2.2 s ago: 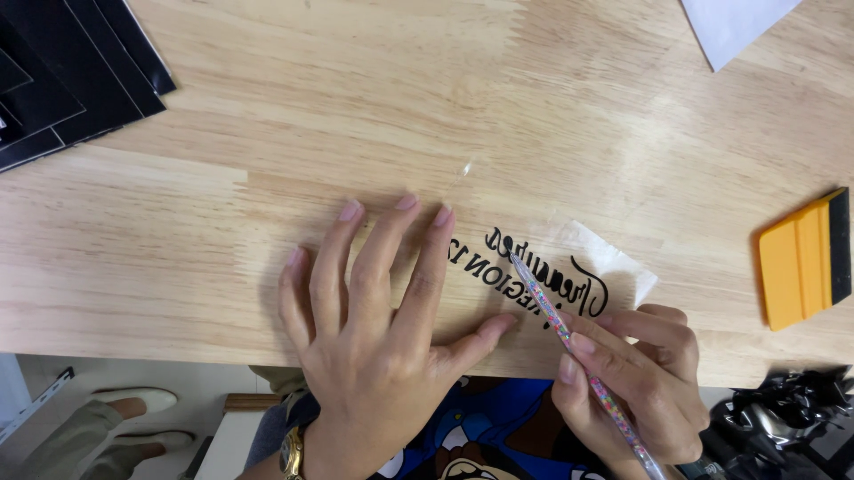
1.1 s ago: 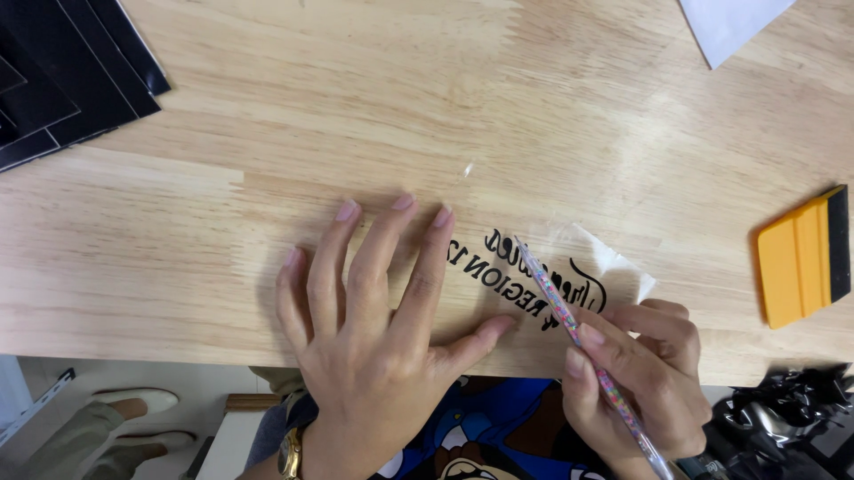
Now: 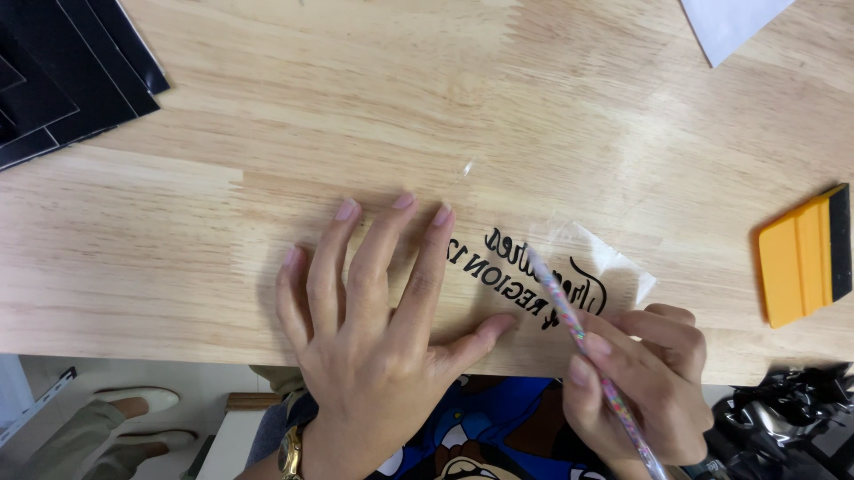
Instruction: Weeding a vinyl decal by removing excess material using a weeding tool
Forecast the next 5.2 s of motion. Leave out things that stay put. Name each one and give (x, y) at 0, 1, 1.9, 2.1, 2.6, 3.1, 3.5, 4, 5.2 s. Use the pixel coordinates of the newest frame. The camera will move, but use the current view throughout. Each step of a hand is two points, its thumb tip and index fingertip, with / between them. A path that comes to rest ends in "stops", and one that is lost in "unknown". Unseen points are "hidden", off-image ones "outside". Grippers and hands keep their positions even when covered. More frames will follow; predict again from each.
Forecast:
colorful glitter weeding pen: (595, 363) (546, 267) (669, 316) (569, 288) (551, 288) (548, 274) outside outside outside
left hand: (513, 319)/(445, 213) (503, 329)/(440, 212) (532, 353)/(456, 224) (531, 360)/(452, 227) (516, 356)/(440, 228) (520, 346)/(440, 226) (522, 360)/(445, 219) (541, 344)/(456, 229) (542, 337)/(463, 224)
right hand: (586, 356)/(595, 346) (512, 237)/(511, 254) (600, 289)/(635, 312) (517, 278)/(540, 285) (519, 266)/(515, 277) (548, 251)/(525, 273) (851, 344)/outside outside outside

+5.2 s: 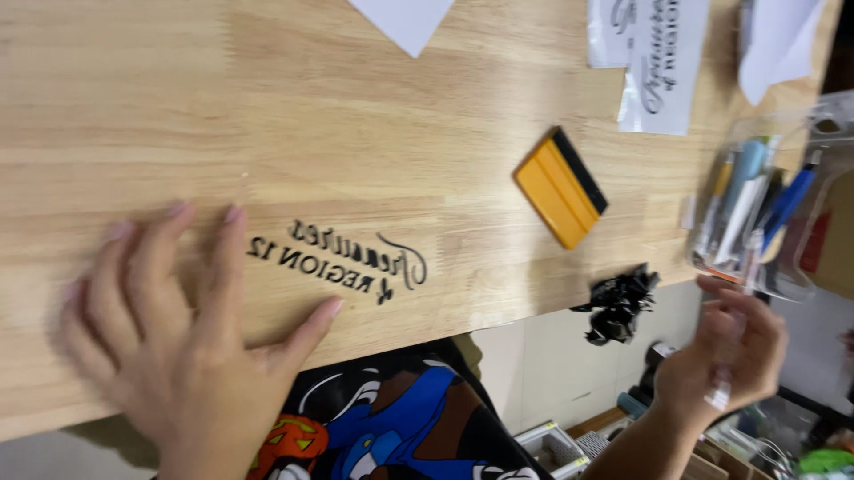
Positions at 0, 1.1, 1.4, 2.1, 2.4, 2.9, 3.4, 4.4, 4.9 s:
colorful glitter weeding pen: (737, 320) (415, 332) stops
left hand: (344, 291)/(239, 211) (300, 276)/(220, 204) (295, 275)/(222, 204) stops
right hand: (725, 312)/(719, 299) (410, 338)/(412, 329) (408, 333)/(409, 324) (403, 331)/(403, 326) (408, 333)/(409, 324) stops

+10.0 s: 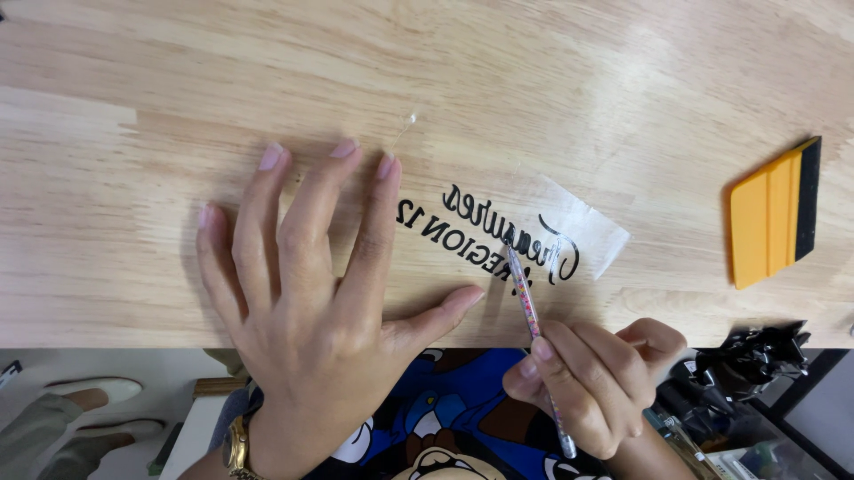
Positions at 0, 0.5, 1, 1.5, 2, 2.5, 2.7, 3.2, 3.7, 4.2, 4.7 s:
colorful glitter weeding pen: (539, 349) (543, 352) (555, 347) outside outside outside outside outside outside outside outside
left hand: (486, 293)/(391, 166) (488, 290)/(393, 163) (492, 287)/(395, 162) (508, 312)/(389, 152) (497, 296)/(386, 182) (492, 292)/(375, 168) (480, 280)/(383, 170) (502, 296)/(395, 168) (522, 313)/(389, 150) (432, 277)/(363, 193) (772, 454)/(766, 426)
right hand: (537, 353)/(540, 350) (541, 357)/(545, 353) (552, 352)/(556, 346) outside outside outside (852, 444)/(850, 438) outside outside outside outside/(839, 412)

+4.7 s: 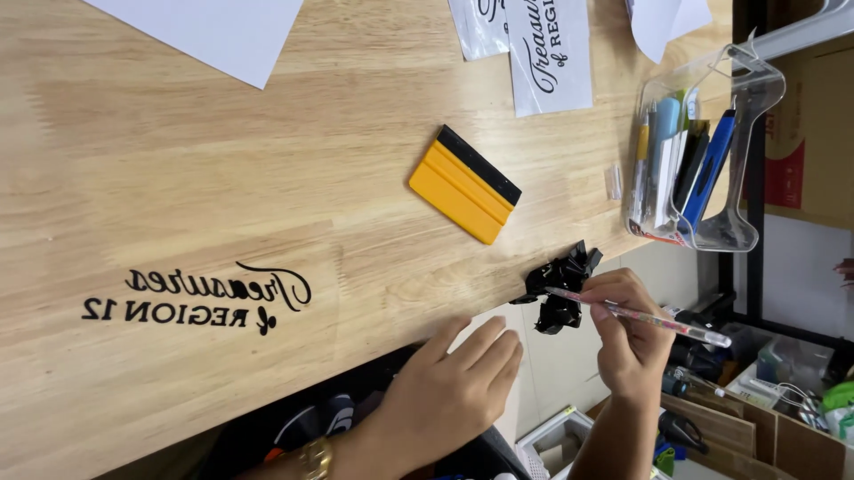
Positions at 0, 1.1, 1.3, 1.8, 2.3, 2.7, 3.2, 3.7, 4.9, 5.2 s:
colorful glitter weeding pen: (638, 316) (687, 320) (662, 300) (427, 350) (293, 374) stops
left hand: (506, 362)/(510, 342) (526, 313)/(522, 325) (415, 332)/(395, 325) (218, 369)/outside (231, 331)/(78, 287) (213, 335)/(84, 284) stops
right hand: (597, 303)/(584, 304) (683, 314)/(659, 324) (663, 293)/(649, 302) (402, 338)/(414, 313) (264, 366)/(278, 352) (263, 363)/(277, 353) stops

